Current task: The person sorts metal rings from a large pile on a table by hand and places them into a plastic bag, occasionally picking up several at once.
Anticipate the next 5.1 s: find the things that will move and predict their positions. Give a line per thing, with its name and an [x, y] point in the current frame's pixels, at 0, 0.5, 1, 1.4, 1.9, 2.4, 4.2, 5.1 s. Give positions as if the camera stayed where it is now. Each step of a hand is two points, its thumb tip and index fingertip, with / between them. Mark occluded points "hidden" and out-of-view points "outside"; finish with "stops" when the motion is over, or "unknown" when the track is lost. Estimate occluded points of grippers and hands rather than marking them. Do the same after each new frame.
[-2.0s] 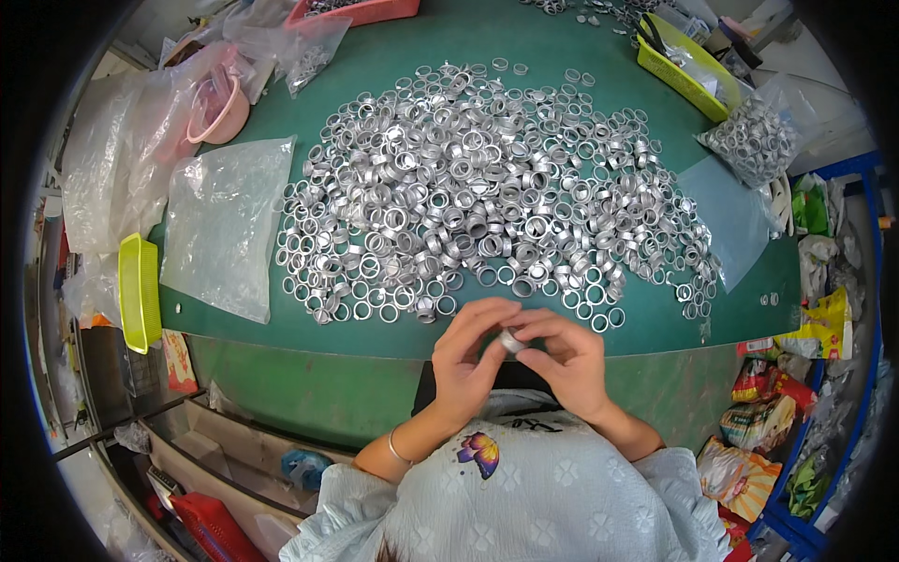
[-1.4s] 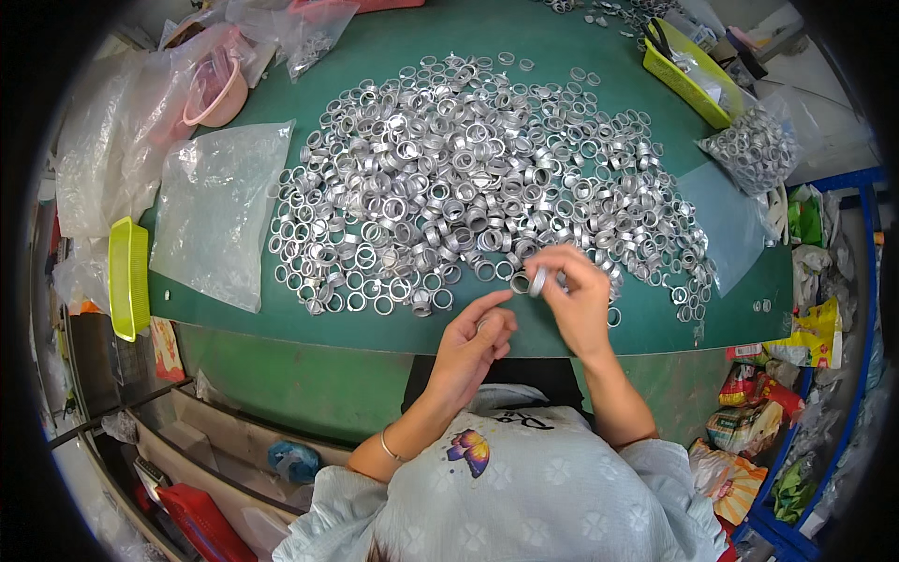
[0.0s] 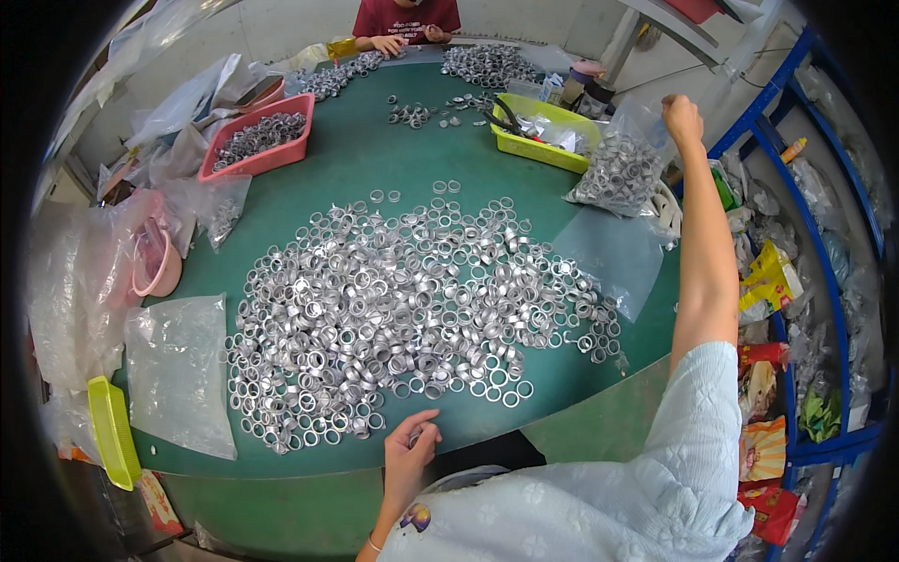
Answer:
handful of silver metal rings: [427, 440] [436, 439] [449, 430] [462, 424] [462, 432] [460, 421] [448, 429] [461, 431]
silver metal ring: hidden hidden [506, 376] [490, 405] hidden hidden hidden hidden
silver metal ring: hidden hidden hidden hidden [519, 355] [503, 373] [469, 412] [474, 421]
left hand: [434, 429]/[435, 411] [452, 427]/[462, 412] [473, 421]/[475, 400] [491, 423]/[484, 394] [458, 411]/[475, 421] [483, 410]/[480, 383] [478, 429]/[462, 386] [492, 434]/[482, 391]
right hand: [666, 101]/[666, 103] [494, 355]/[489, 333] [491, 375]/[488, 364] [482, 402]/[483, 394] [506, 356]/[520, 349] [512, 380]/[508, 369] [498, 422]/[490, 391] [495, 424]/[485, 403]

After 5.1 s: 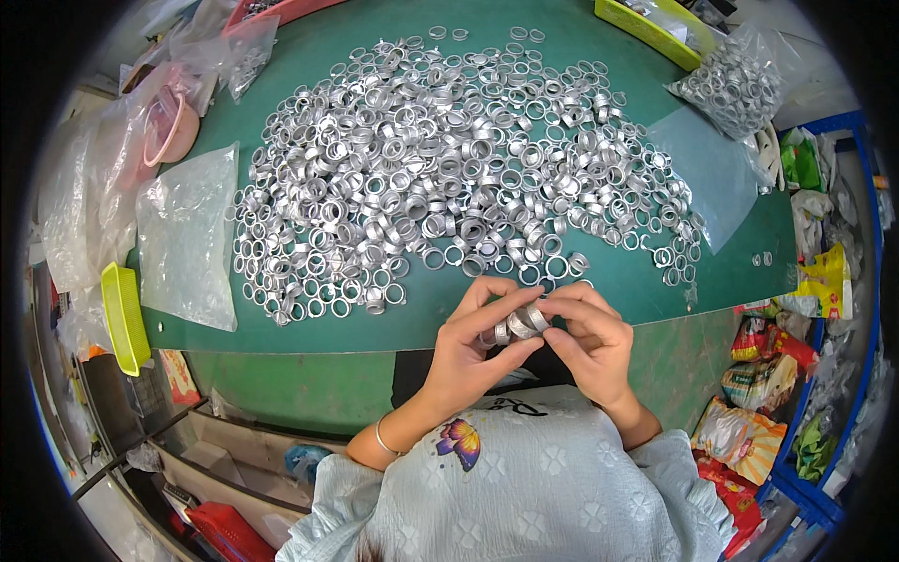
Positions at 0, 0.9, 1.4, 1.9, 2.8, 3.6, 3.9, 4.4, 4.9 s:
handful of silver metal rings: [499, 333] [503, 323] [493, 335] [507, 320] [507, 306] [505, 326] [502, 324] [494, 324] [478, 328]
left hand: [537, 346]/[539, 287] [533, 334]/[542, 284] [502, 305]/[523, 306] [534, 314]/[540, 287] [530, 302]/[531, 268] [528, 327]/[538, 293] [532, 333]/[528, 284] [528, 325]/[524, 282] [470, 276]/[511, 263]
right hand: [543, 334]/[539, 304] [535, 332]/[535, 303] [588, 276]/[593, 260] [556, 307]/[551, 296] [561, 306]/[544, 273] [551, 328]/[562, 278] [546, 328]/[555, 284] [551, 322]/[547, 279] [576, 295]/[553, 270]

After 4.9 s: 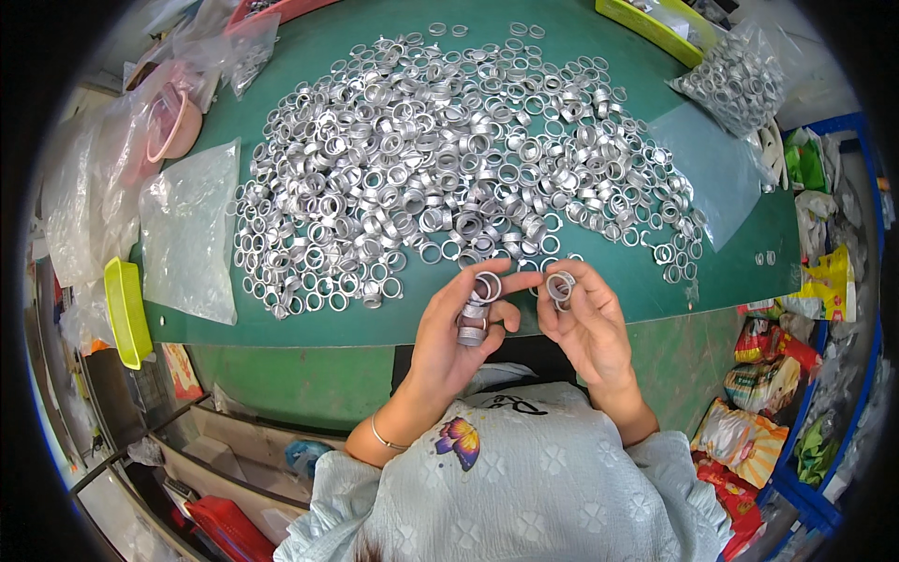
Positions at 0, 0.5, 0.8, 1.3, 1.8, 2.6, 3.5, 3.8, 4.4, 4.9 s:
handful of silver metal rings: [473, 322] [484, 332] [491, 340] [494, 331] [486, 314] [477, 267] hidden hidden hidden [507, 322]
silver metal ring: hidden [506, 289] [516, 297] [543, 294] [546, 294] [563, 244] [561, 248] [551, 262] [529, 284] hidden
left hand: [466, 269]/[508, 257] [478, 276]/[526, 268] [490, 287]/[532, 276] [485, 279]/[528, 267] [470, 273]/[510, 251] [493, 276]/[477, 232] [445, 243]/[457, 224] [445, 244]/[458, 220] [526, 305]/[530, 261] [497, 316]/[519, 313]
right hand: [573, 290]/[550, 264] [569, 290]/[549, 259] [540, 310]/[533, 269] [538, 309]/[532, 281] [549, 300]/[536, 274] [559, 258]/[560, 233] [555, 266]/[572, 225] [550, 277]/[556, 245] [548, 291]/[546, 258] [591, 264]/[605, 237]

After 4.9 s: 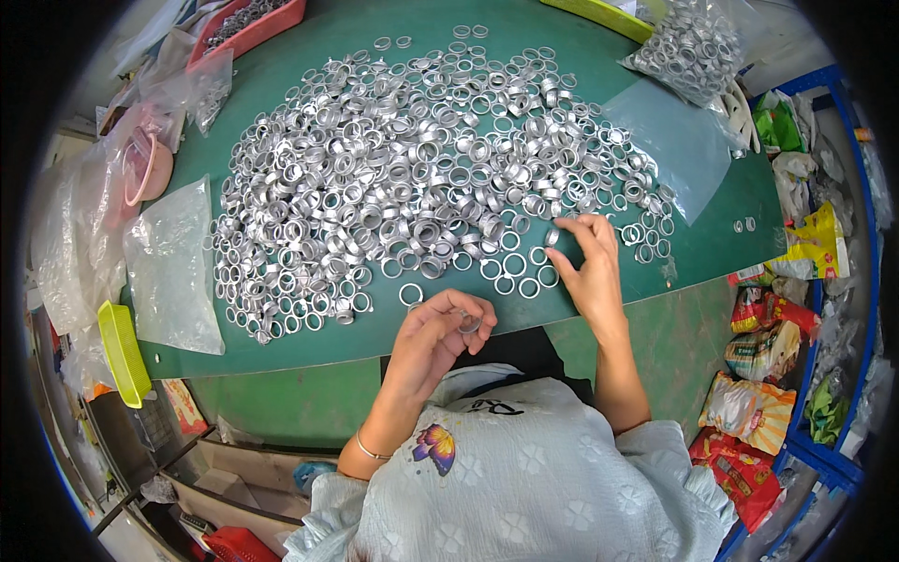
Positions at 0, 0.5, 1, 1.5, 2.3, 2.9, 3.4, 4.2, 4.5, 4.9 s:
handful of silver metal rings: [469, 323] [495, 322] [477, 327] [478, 332] [508, 298] [504, 306] [512, 285] [419, 264] [449, 265] [495, 266]
silver metal ring: hidden hidden hidden hidden hidden [598, 193] [549, 262] hidden hidden hidden
left hand: [458, 318]/[480, 313] [497, 299]/[520, 301] [486, 324]/[500, 309] [497, 301]/[512, 294] [541, 305]/[543, 262] [527, 281]/[535, 254] [548, 285]/[544, 244] [433, 257]/[429, 221] [493, 260]/[494, 227] [518, 259]/[510, 220]
right hand: [556, 254]/[566, 225] [543, 259]/[549, 241] [601, 222]/[614, 207] [591, 207]/[594, 195] [606, 228]/[605, 214] [596, 202]/[595, 201] [566, 263]/[553, 270] [564, 149]/[568, 147] [563, 157]/[565, 149] [540, 220]/[531, 219]

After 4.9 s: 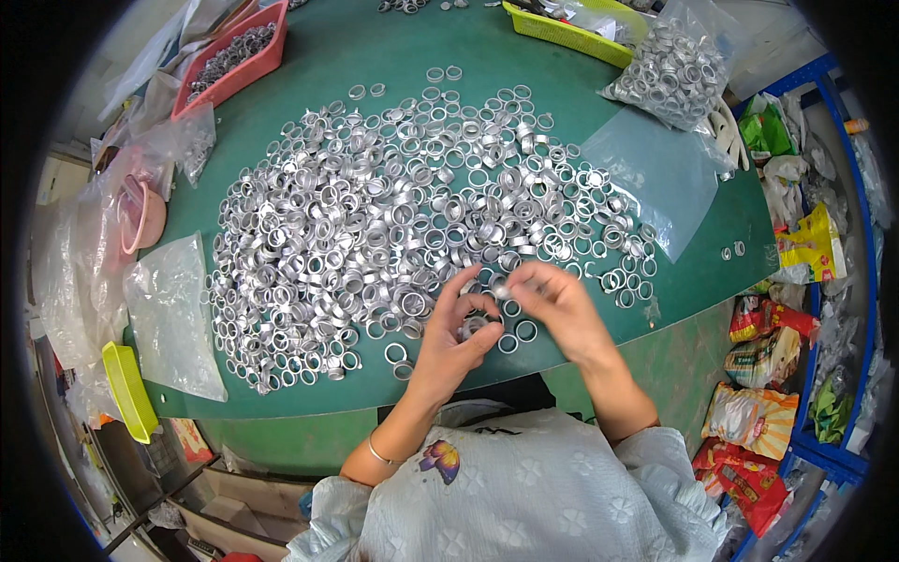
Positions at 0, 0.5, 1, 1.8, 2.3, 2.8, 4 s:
handful of silver metal rings: [472, 327] [466, 354] [464, 348] [465, 353] [463, 353] [462, 355] [433, 336]
silver metal ring: hidden hidden hidden [499, 213] [514, 213] [510, 199] [493, 310]
left hand: [493, 320]/[486, 279] [475, 322]/[490, 302] [453, 309]/[484, 303] [474, 321]/[487, 308] [473, 321]/[486, 308] [474, 324]/[488, 311] [458, 331]/[457, 296]
right hand: [514, 281]/[506, 279] [497, 234]/[499, 223] [485, 226]/[484, 213] [483, 218]/[490, 208] [521, 197]/[515, 210] [481, 205]/[476, 198] [480, 318]/[475, 318]

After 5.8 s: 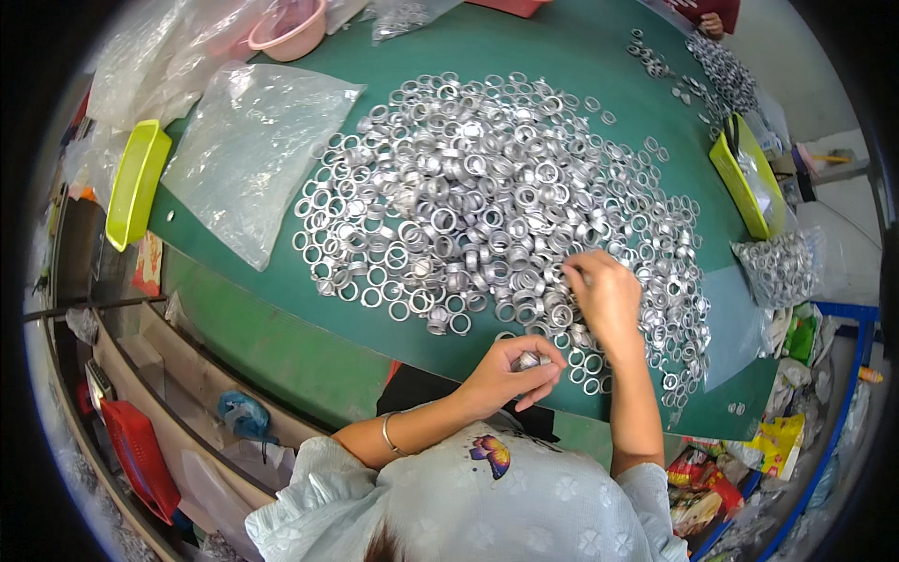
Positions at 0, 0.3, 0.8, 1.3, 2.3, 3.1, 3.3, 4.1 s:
handful of silver metal rings: [528, 362] [480, 359] [429, 353] [375, 355] [357, 316] [373, 315] [479, 316] hidden
left hand: [555, 370]/[560, 368] [506, 362]/[514, 361] [454, 353]/[460, 345] [393, 344]/[396, 336] [375, 301]/[376, 294] [397, 293]/[395, 288] [507, 306]/[510, 294] [624, 384]/[644, 389]
right hand: [571, 270]/[574, 265] [498, 293]/[499, 261] [549, 277]/[545, 262] [350, 263]/[361, 259] [785, 290]/[782, 279] [776, 277]/[780, 266] [644, 348]/[635, 308] [675, 348]/[665, 350]

